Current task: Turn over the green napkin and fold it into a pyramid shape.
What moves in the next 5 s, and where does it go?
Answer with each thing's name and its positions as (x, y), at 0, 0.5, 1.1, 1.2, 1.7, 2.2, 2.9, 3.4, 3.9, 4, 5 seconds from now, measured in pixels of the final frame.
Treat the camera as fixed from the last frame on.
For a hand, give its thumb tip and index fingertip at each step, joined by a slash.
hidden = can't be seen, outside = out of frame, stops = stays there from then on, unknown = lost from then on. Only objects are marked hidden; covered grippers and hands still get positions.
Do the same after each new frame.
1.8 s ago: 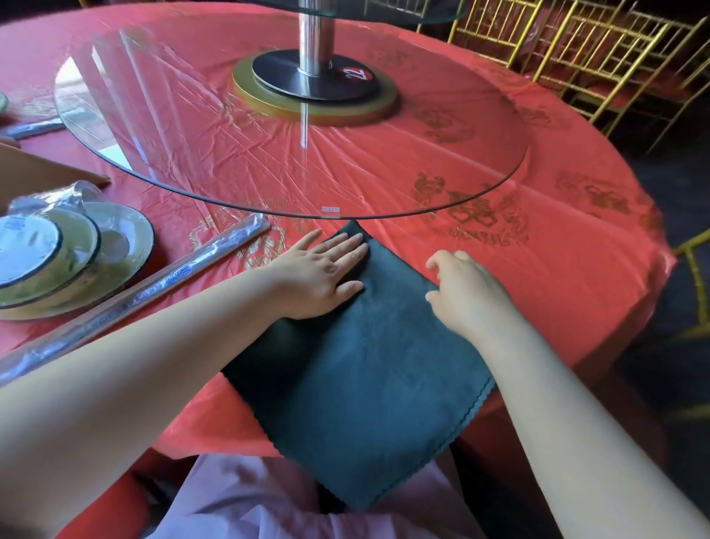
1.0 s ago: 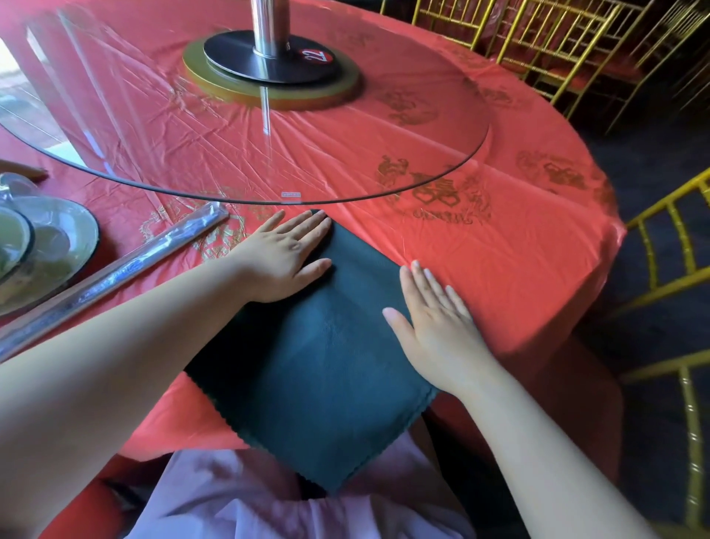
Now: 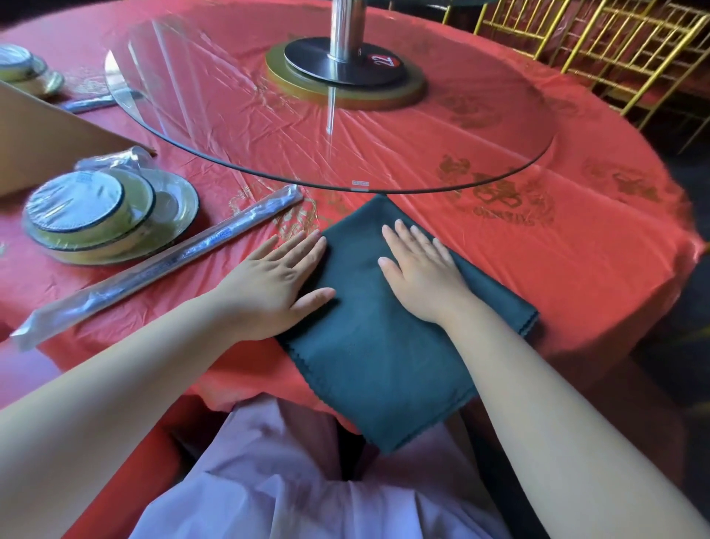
dark green cloth napkin: (377, 320) (382, 324) (381, 320) (381, 321) (380, 323) (382, 313) (383, 307) stops
left hand: (330, 294)/(327, 234) (339, 393)/(364, 334) (347, 378)/(345, 344) (346, 367)/(344, 343) (343, 350)/(331, 357) (344, 315)/(335, 324) (333, 257)/(321, 277) (319, 259)/(307, 250) (286, 283)/(282, 270) (287, 274)/(281, 266) (289, 246)/(267, 259)
right hand: (384, 257)/(386, 223) (387, 310)/(385, 288) (443, 398)/(449, 363) (445, 393)/(457, 367) (455, 361)/(455, 357) (451, 330)/(451, 341) (464, 312)/(456, 285) (454, 288)/(460, 272) (488, 284)/(481, 274) (484, 276)/(477, 268) (477, 265)/(474, 266)

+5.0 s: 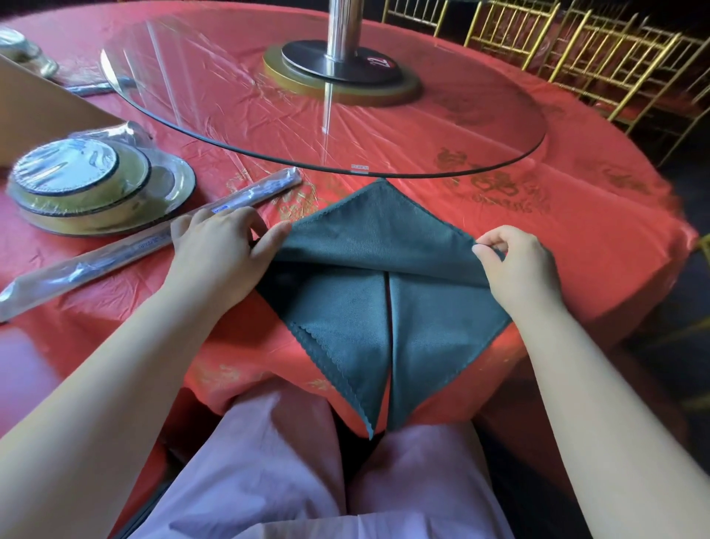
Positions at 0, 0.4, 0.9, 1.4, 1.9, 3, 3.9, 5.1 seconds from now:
dark green cloth napkin: (385, 284) (385, 283) (386, 282) (390, 287) (388, 287) (374, 277) (378, 266) (390, 263)
left hand: (289, 219)/(265, 237) (286, 229)/(281, 211) (294, 234)/(303, 209) (402, 250)/(388, 209) (397, 244)/(388, 207) (332, 357)/(350, 314) (322, 270)/(310, 268) (313, 249)/(330, 244)
right hand: (479, 246)/(476, 247) (482, 245)/(481, 246) (480, 244)/(478, 244) (498, 245)/(510, 250) (409, 248)/(404, 219) (368, 360)/(357, 314) (396, 226)/(362, 251) (368, 217)/(391, 194)

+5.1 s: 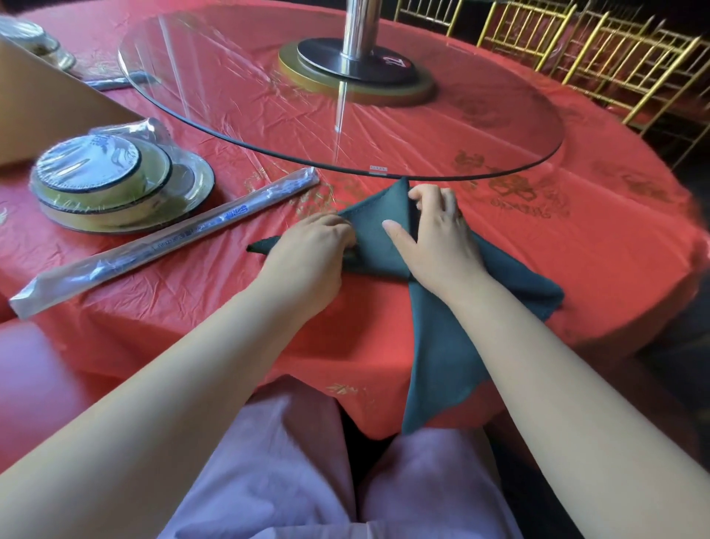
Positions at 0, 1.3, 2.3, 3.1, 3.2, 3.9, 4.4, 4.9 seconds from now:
dark green cloth napkin: (408, 267) (421, 270) (429, 269) (428, 249) (427, 249) (410, 242) (407, 242) (406, 246)
left hand: (332, 251)/(348, 246) (402, 263)/(407, 238) (434, 361)/(437, 339) (427, 202)/(415, 209) (424, 203)/(411, 209) (312, 245)/(300, 225) (307, 221)/(289, 227) (419, 257)/(401, 209)
right hand: (387, 219)/(411, 197) (446, 310)/(436, 265) (501, 303)/(476, 266) (495, 309)/(504, 264) (503, 290)/(517, 255) (511, 239)/(509, 256) (496, 251)/(496, 235) (471, 263)/(486, 267)

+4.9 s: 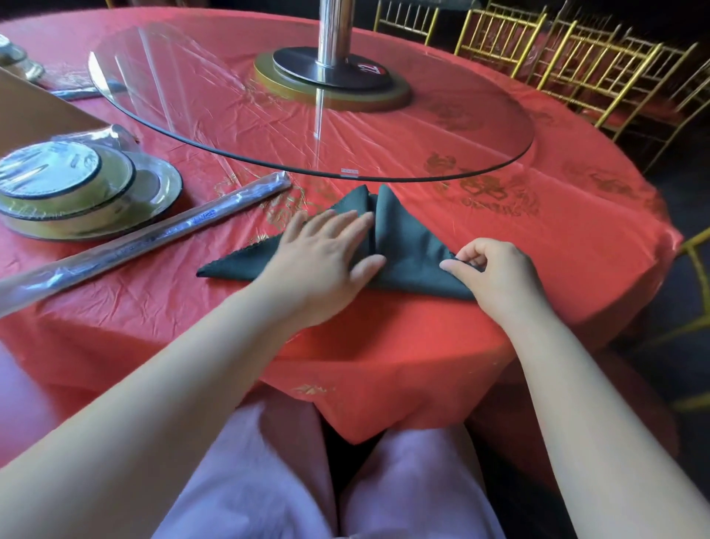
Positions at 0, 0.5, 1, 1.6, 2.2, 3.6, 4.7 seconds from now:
dark green cloth napkin: (375, 247) (379, 253) (386, 252) (373, 259) (381, 260) (355, 253) (369, 254)
left hand: (384, 256)/(368, 210) (406, 270)/(375, 215) (413, 264)/(384, 203) (385, 235)/(385, 208) (382, 237)/(379, 204) (276, 250)/(265, 209) (394, 236)/(397, 202)
right hand: (441, 261)/(455, 265) (443, 258)/(470, 276) (467, 275)/(481, 284) (392, 268)/(387, 224) (471, 281)/(473, 243) (353, 263)/(345, 229) (386, 257)/(392, 224)

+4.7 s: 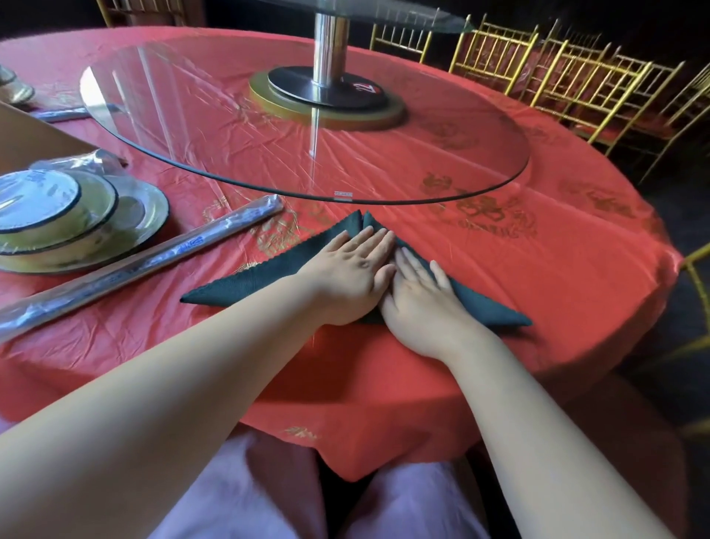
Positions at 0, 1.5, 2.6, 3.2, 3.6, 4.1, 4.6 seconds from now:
dark green cloth napkin: (364, 280) (365, 281) (357, 259) (328, 264) (286, 273) (310, 260) (297, 274)
left hand: (390, 263)/(392, 226) (360, 254)/(363, 243) (403, 329)/(378, 269) (339, 279)/(321, 221) (213, 273)/(219, 259) (220, 287)/(217, 282) (191, 297)/(201, 272)
right hand: (381, 284)/(387, 248) (417, 284)/(422, 259) (426, 201)/(439, 167) (305, 186)/(311, 150) (242, 208)/(241, 169) (193, 285)/(214, 234) (317, 310)/(293, 264)

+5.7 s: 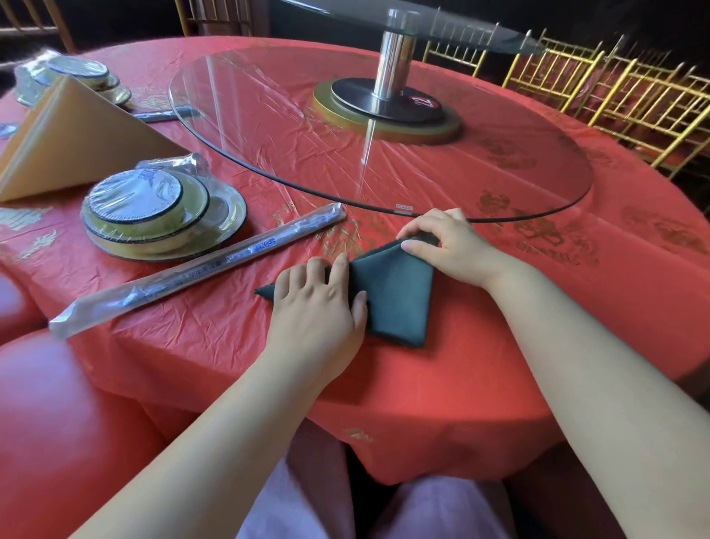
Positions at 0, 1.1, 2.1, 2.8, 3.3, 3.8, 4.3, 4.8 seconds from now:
dark green cloth napkin: (372, 295) (379, 305) (376, 310) stops
left hand: (360, 295)/(335, 267) (391, 310)/(364, 255) (395, 339)/(338, 250) (401, 347)/(354, 255) (340, 305)/(308, 250) (366, 321)/(357, 266) (382, 335)/(340, 262) (381, 336)/(344, 263)
right hand: (402, 243)/(394, 239) (378, 296)/(356, 259) (420, 306)/(435, 249) (384, 336)/(376, 277) (403, 313)/(398, 266) (364, 352)/(359, 289) (402, 319)/(405, 276) (408, 305)/(419, 252)

